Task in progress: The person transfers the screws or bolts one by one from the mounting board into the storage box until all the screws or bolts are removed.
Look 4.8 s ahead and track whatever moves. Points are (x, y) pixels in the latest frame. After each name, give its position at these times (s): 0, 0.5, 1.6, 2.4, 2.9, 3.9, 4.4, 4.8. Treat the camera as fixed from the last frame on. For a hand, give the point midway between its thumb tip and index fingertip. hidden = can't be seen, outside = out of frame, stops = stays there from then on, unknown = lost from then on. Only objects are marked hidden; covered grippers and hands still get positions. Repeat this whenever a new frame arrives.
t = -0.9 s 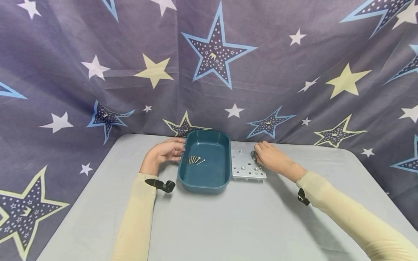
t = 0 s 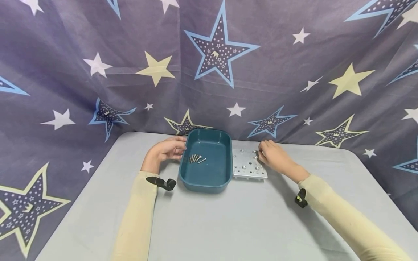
silver screw: (257, 154) (257, 153) (257, 148) (241, 132) (224, 126) (205, 136) (205, 143) (204, 148)
right hand: (254, 151) (253, 150) (253, 144) (238, 128) (220, 122) (200, 131) (200, 137) (202, 143)

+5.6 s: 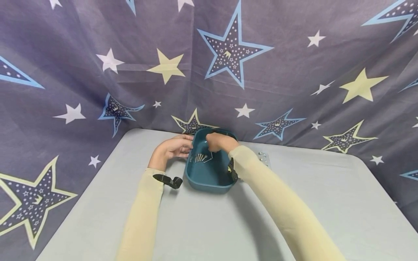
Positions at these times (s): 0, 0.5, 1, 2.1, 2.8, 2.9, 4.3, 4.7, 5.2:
right hand: (206, 148) (206, 150) (205, 150) (201, 145) (201, 146) (201, 146) (208, 150) (210, 143) (225, 138)

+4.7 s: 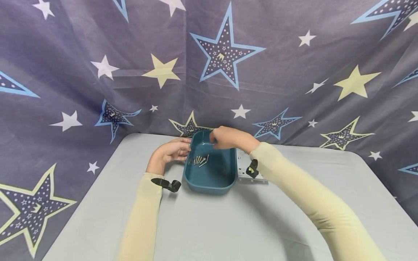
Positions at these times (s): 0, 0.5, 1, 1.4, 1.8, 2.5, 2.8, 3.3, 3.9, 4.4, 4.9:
right hand: (208, 145) (222, 139) (234, 146) (237, 154) (235, 157) stops

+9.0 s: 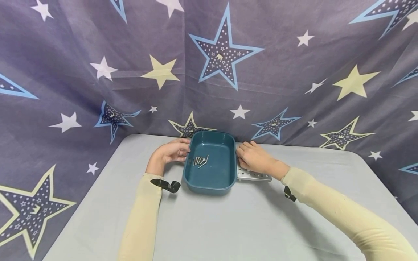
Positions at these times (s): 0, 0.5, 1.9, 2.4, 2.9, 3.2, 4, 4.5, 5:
right hand: (234, 157) (234, 157) (235, 156) (235, 155) (235, 155) (236, 155) (235, 156) (237, 152) (237, 145)

